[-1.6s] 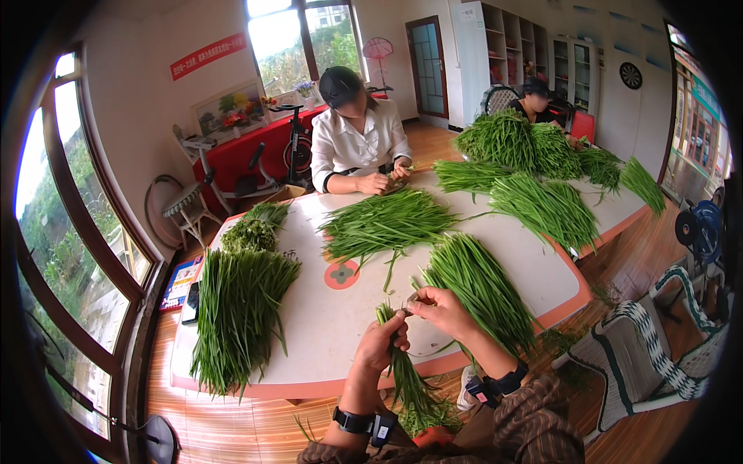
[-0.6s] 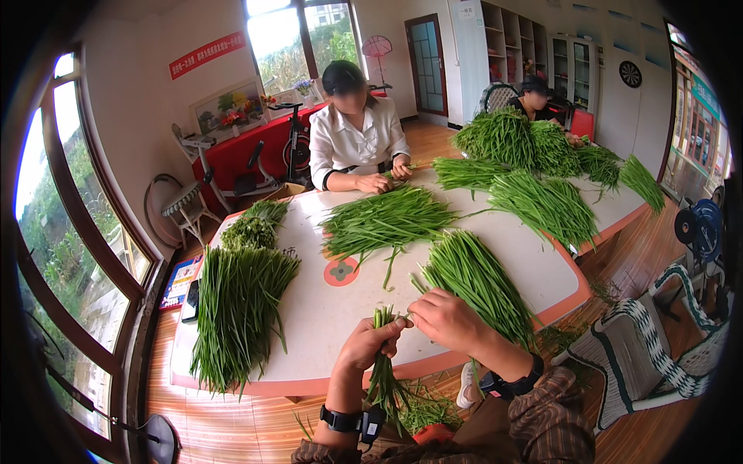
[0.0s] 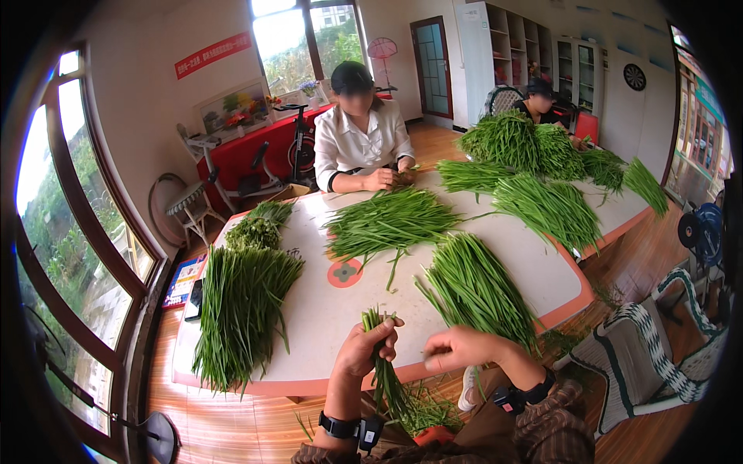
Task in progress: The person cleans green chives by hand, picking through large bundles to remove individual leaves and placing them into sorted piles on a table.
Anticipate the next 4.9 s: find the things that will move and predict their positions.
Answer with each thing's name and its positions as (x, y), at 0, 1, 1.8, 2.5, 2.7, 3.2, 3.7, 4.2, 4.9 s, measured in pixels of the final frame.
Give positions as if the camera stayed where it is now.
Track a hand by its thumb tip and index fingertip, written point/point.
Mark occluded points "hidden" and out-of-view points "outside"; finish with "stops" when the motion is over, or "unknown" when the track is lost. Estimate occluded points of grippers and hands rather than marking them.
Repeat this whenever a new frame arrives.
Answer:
thick bunch of green chives: (385, 369) (410, 382) (404, 380) (388, 366) (390, 368) (399, 364) (396, 362) (395, 370) (390, 375)
left hand: (391, 319)/(399, 323) (422, 334)/(430, 338) (385, 325)/(395, 316) (358, 315)/(369, 319) (354, 312)/(365, 314) (378, 312)/(385, 303) (366, 307)/(375, 306) (389, 315)/(398, 310) (400, 327)/(406, 334)
right hand: (432, 355)/(430, 353) (415, 311)/(412, 314) (434, 300)/(442, 298) (419, 306)/(424, 307) (430, 295)/(436, 294) (411, 317)/(408, 320) (405, 325)/(401, 330) (408, 324)/(400, 330) (418, 324)/(409, 312)

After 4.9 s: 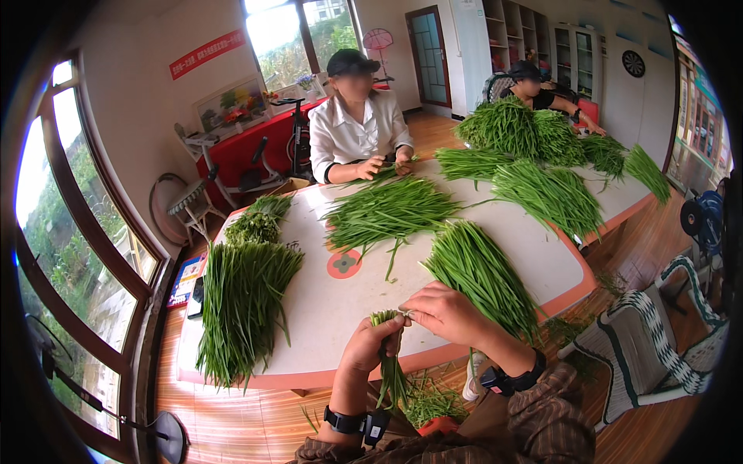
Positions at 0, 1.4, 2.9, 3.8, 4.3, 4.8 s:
thick bunch of green chives: (390, 365) (383, 351) (361, 348) (229, 334) (217, 306) hidden
left hand: (399, 317)/(406, 324) (351, 294)/(360, 294) (314, 294)/(322, 293) (199, 269)/(211, 272) (209, 242)/(207, 253) (234, 244)/(227, 244)
right hand: (417, 313)/(407, 302) (401, 333)/(397, 346) (430, 387)/(433, 385) (428, 336)/(430, 336) (428, 341)/(429, 338) (426, 346)/(426, 342)

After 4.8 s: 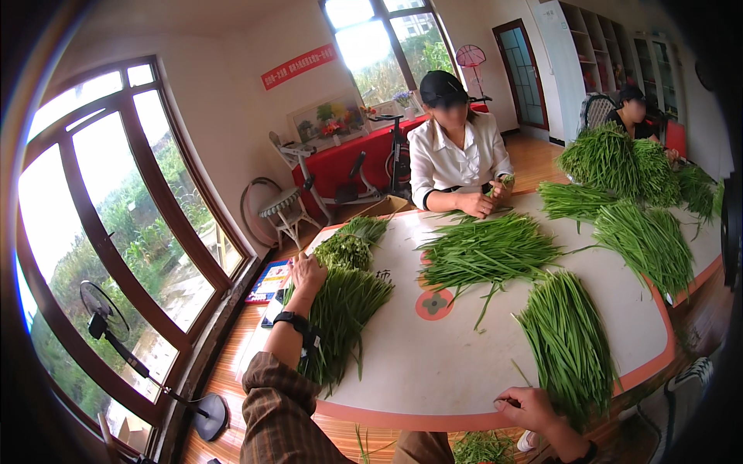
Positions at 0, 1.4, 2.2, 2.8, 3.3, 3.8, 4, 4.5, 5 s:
left hand: (321, 266)/(315, 264) (360, 293)/(348, 268) (498, 387)/(498, 374) (520, 374)/(523, 361) (509, 392)/(512, 382) (498, 393)/(502, 387) (488, 388)/(493, 383) (487, 391)/(492, 388) (482, 377)/(490, 372)
right hand: (497, 406)/(499, 400) (499, 402)/(501, 398) (574, 340)/(586, 323) (542, 331)/(561, 296) (521, 351)/(537, 342) (539, 316)/(553, 314) (546, 311)/(556, 311) (520, 325)/(533, 328) (527, 330)/(524, 338)

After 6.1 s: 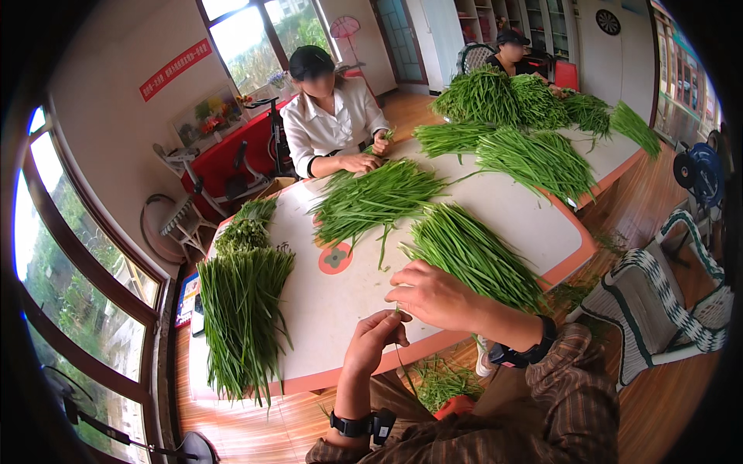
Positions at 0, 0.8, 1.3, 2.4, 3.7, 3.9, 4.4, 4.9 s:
left hand: (394, 315)/(407, 319) (375, 306)/(386, 306) (386, 308)/(397, 307) (373, 299)/(387, 291) (373, 309)/(387, 307) (373, 305)/(388, 302) (375, 302)/(386, 305) (394, 315)/(406, 323)
right hand: (405, 302)/(394, 295) (433, 276)/(435, 273) (418, 258)/(419, 256) (406, 276)/(409, 279) (415, 258)/(416, 257) (410, 253)/(415, 252) (393, 309)/(397, 304) (402, 306)/(398, 304)

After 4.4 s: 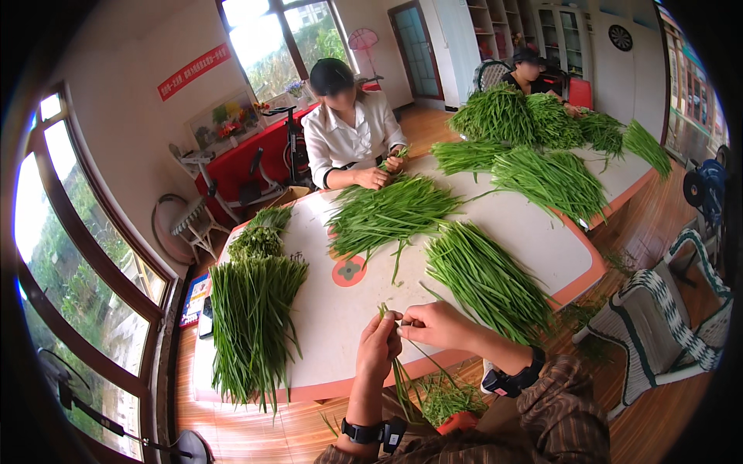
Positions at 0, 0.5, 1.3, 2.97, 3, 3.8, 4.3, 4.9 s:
thin bunch of green chives: (396, 365) (402, 369) (395, 376) (411, 372) (411, 371) (392, 372) (409, 377) (411, 367)
left hand: (388, 315)/(399, 319) (406, 328)/(418, 337) (392, 322)/(402, 329) (400, 319)/(411, 315) (400, 318)/(411, 315) (374, 319)/(382, 322) (392, 321)/(406, 320) (392, 319)/(402, 326)
right hand: (406, 322)/(410, 318) (415, 320)/(411, 318) (436, 284)/(441, 284) (432, 322)/(436, 318) (429, 327)/(433, 323) (447, 310)/(454, 310) (455, 330)/(462, 324) (434, 294)/(440, 291)

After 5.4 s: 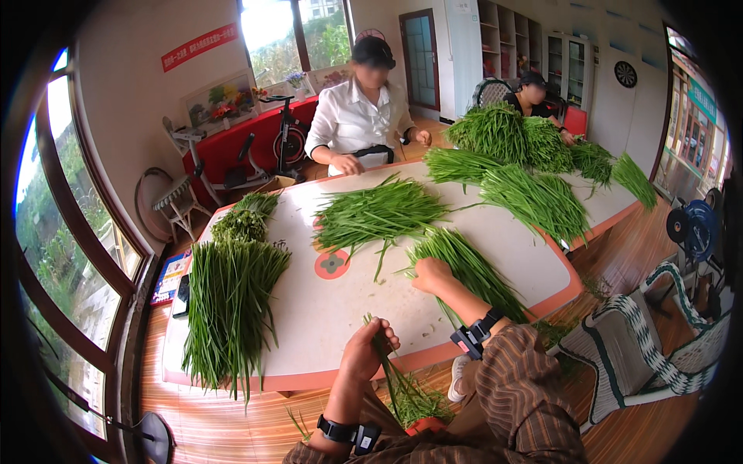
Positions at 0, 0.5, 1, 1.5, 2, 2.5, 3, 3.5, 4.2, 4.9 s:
thin bunch of green chives: (388, 368) (390, 366) (389, 359) (380, 351) (368, 345) (366, 344) (378, 363) (381, 363) (365, 352) (368, 362)
left hand: (374, 320)/(384, 327) (377, 320)/(389, 324) (375, 303)/(385, 299) (353, 299)/(368, 298) (331, 297)/(345, 297) (320, 298)/(334, 298) (355, 305)/(369, 308) (357, 306)/(373, 306) (335, 301)/(348, 304) (338, 306)/(351, 306)
right hand: (421, 277)/(424, 276) (462, 221)/(457, 226) (412, 286)/(413, 287) (399, 307)/(400, 307) (398, 360)/(407, 362) (426, 351)/(428, 346) (413, 269)/(413, 268) (421, 246)/(419, 250) (412, 319)/(415, 320) (422, 269)/(426, 273)

